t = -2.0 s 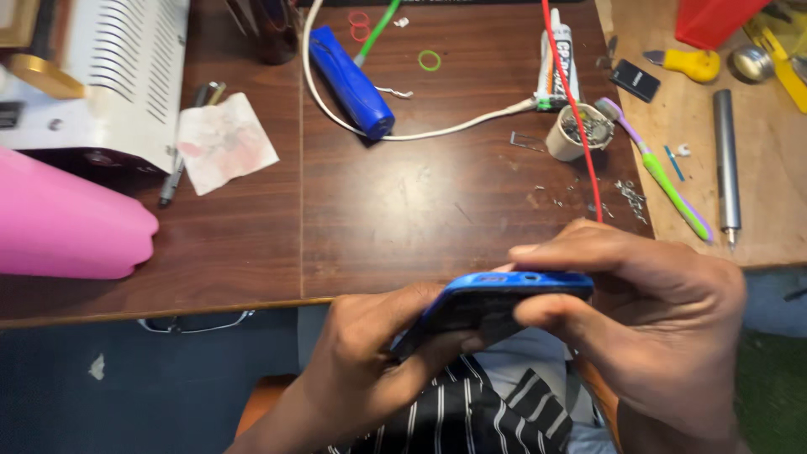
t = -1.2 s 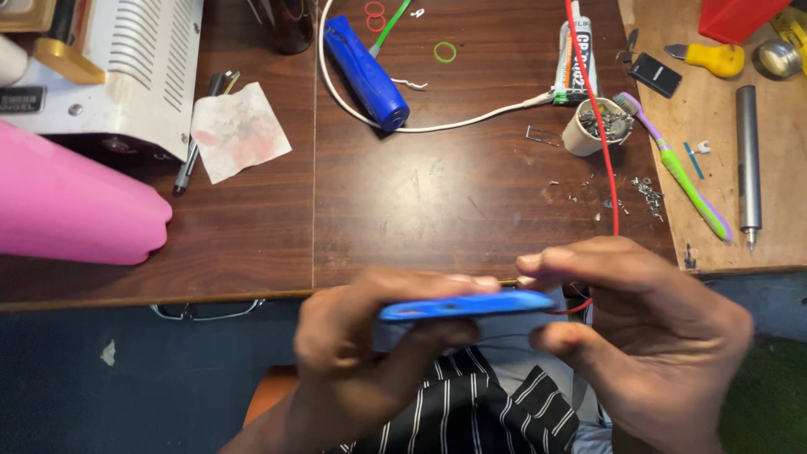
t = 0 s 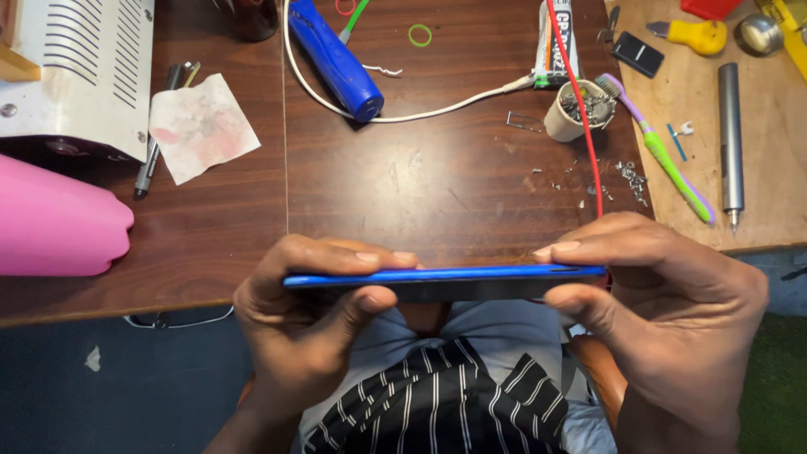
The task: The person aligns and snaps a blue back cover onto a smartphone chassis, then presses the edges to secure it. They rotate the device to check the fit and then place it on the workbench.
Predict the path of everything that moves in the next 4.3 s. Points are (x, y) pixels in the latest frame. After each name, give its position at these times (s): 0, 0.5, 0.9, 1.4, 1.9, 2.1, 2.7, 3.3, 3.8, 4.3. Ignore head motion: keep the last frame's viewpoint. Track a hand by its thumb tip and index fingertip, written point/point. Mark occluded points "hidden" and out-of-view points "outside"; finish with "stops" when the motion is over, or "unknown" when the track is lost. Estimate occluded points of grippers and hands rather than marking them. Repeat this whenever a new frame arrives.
blue smartphone: (444, 281) (475, 256) (518, 176) (599, 162) (561, 176) (553, 179) (532, 191) (540, 200) (537, 209) (527, 207)
SIM card tray: (525, 122) (525, 122) (526, 124) (527, 126) (478, 157) (454, 157) (413, 169) (449, 157) (480, 135) (469, 137)
left hand: (387, 290)/(366, 268) (424, 281)/(427, 247) (495, 210)/(492, 189) (499, 126)/(501, 116) (451, 154)/(445, 141) (430, 171)/(419, 161) (394, 177)/(389, 168) (426, 158)/(419, 149) (454, 127)/(453, 123) (449, 128)/(451, 121)
right hand: (548, 295)/(564, 251) (559, 228)/(571, 204) (519, 171)/(523, 136) (726, 160)/(604, 117) (630, 182)/(534, 138) (625, 179)/(525, 135) (600, 193)/(494, 158) (593, 198)/(514, 165) (589, 202)/(511, 172) (586, 200)/(496, 167)

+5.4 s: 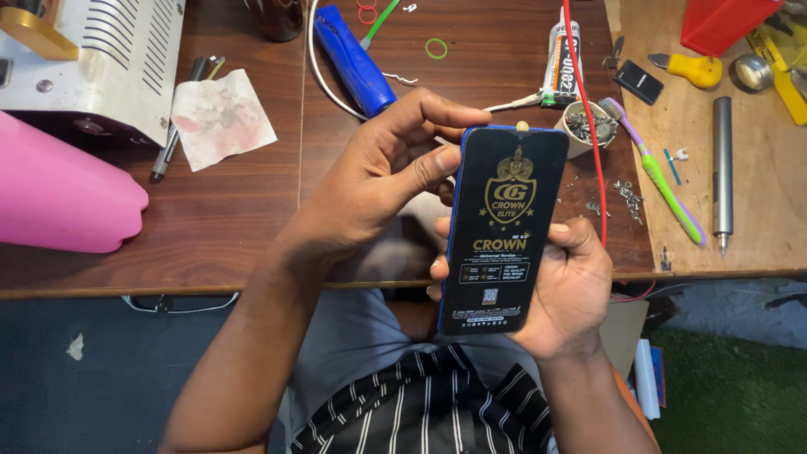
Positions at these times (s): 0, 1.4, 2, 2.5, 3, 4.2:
blue smartphone: (502, 231) (489, 185) stops
left hand: (459, 159)/(482, 126) (435, 184)/(459, 156) (436, 180)/(462, 150) stops
right hand: (556, 221)/(462, 193) (540, 185)/(473, 165) stops

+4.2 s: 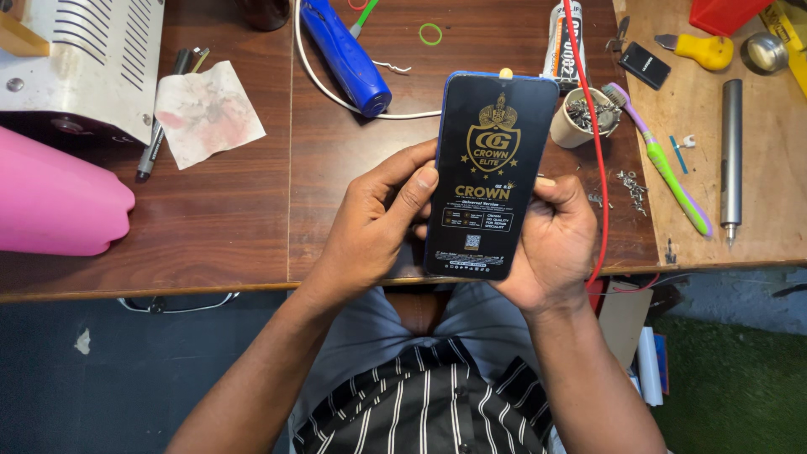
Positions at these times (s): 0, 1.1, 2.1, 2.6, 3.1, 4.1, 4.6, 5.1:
blue smartphone: (490, 175) (479, 178) (486, 177) (487, 179) (483, 184) (426, 187) (433, 196) (421, 200)
left hand: (433, 173)/(458, 144) (430, 174)/(451, 150) (428, 175)/(452, 151) (428, 176)/(452, 154) (425, 177)/(450, 160) (421, 185)/(425, 144) (439, 194)/(428, 141) (425, 177)/(397, 130)
right hand: (543, 176)/(472, 154) (537, 170)/(459, 158) (543, 173)/(474, 154) (544, 174)/(475, 155) (571, 162)/(466, 158) (639, 168)/(568, 128) (604, 201)/(553, 148) (697, 220)/(694, 197)

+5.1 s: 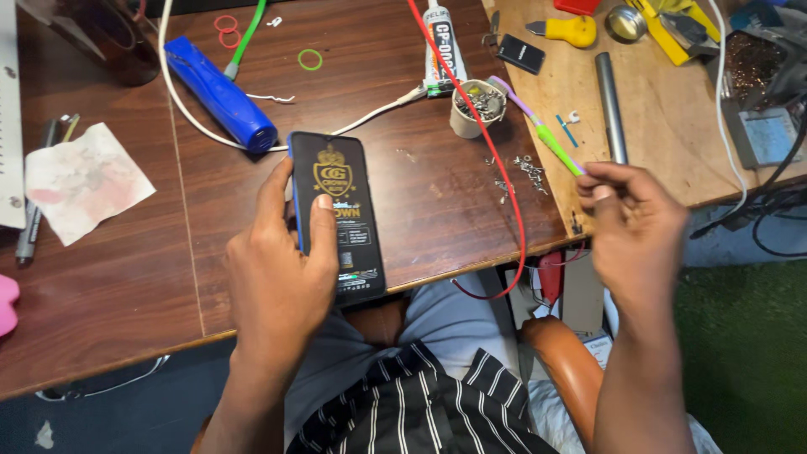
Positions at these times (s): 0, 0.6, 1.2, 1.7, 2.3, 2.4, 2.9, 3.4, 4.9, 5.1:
red cable: (484, 131) (484, 131) (484, 131) (398, 136) (420, 125) stops
pile of small screws: (530, 174) (530, 174) (530, 174) (506, 178) (512, 191) (512, 195) (510, 241) (509, 272) hidden hidden
left hand: (325, 198)/(289, 156) (305, 206)/(275, 186) (498, 265)/(502, 226) (500, 256)/(471, 276) (533, 326)/(562, 294) (523, 297)/(549, 257) (501, 231)/(536, 233) (507, 236)/(543, 241) (645, 327)/(677, 296) (632, 266)/(662, 234)
right hand: (600, 184)/(593, 163) (597, 128)/(535, 109) (605, 135)/(540, 110) (533, 172)/(496, 141) (543, 191)/(494, 163) (544, 197)/(495, 165) (538, 255)/(505, 207) (587, 302)/(550, 269) (586, 231)/(572, 240) (591, 237)/(566, 236)

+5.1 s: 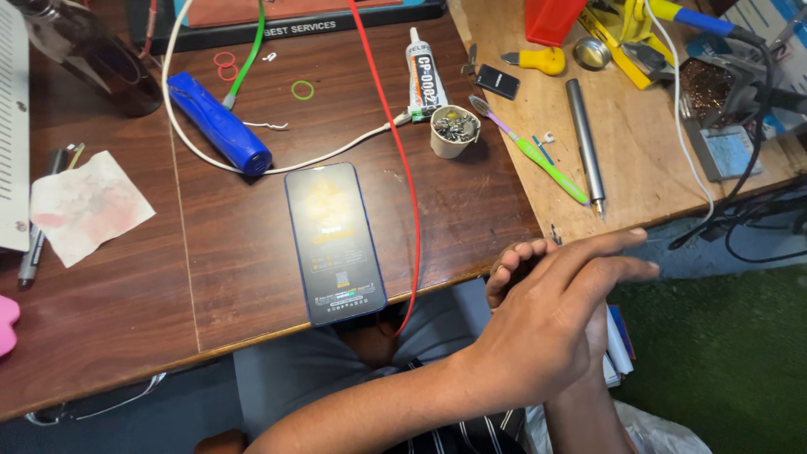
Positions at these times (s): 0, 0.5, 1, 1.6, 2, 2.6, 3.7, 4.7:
pile of small screws: hidden hidden hidden (529, 114) (486, 95) hidden hidden hidden
left hand: (604, 272)/(629, 242) (643, 293)/(652, 250) (641, 369)/(575, 356) (247, 256)/(272, 279) (247, 233)/(251, 242) (258, 232)/(259, 241) stops
right hand: (570, 249)/(546, 248) (497, 244)/(480, 255) (474, 234)/(466, 248) (585, 20)/(542, 38) (534, 2)/(478, 40) outside/(467, 37) (448, 161)/(449, 106) (556, 140)/(549, 128)

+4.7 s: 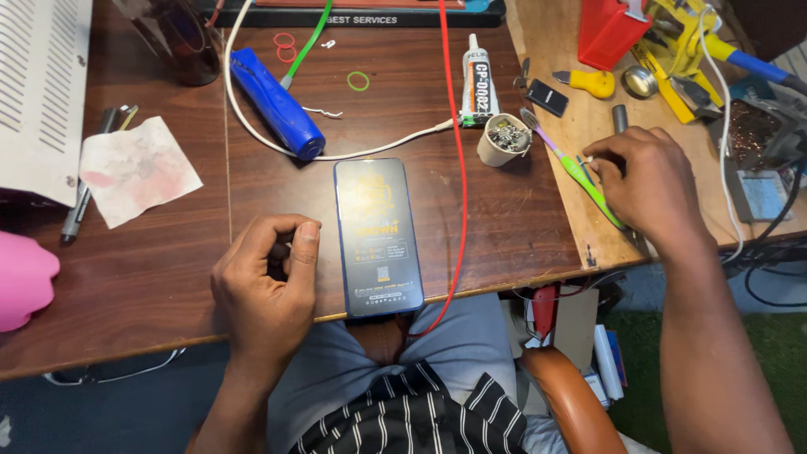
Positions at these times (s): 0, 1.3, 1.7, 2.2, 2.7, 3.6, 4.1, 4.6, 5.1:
paper cup of screws: (504, 140) (504, 140) (504, 140) (504, 140) (504, 140) (504, 140) (504, 140) (504, 140) (554, 30)
white CP-0002 glue tube: (478, 86) (478, 86) (478, 86) (478, 86) (483, 86) (469, 62) (436, 57) (404, 53) (404, 53)
small white plastic piece: (589, 159) hidden hidden hidden hidden hidden hidden hidden (480, 130)
right hand: (596, 163)/(590, 150) (531, 137)/(519, 124) (518, 121)/(512, 84) (512, 140)/(485, 113) (509, 137)/(494, 117) (506, 125)/(489, 93) (480, 87)/(473, 47) (489, 84)/(479, 66) (541, 60)/(550, 9)

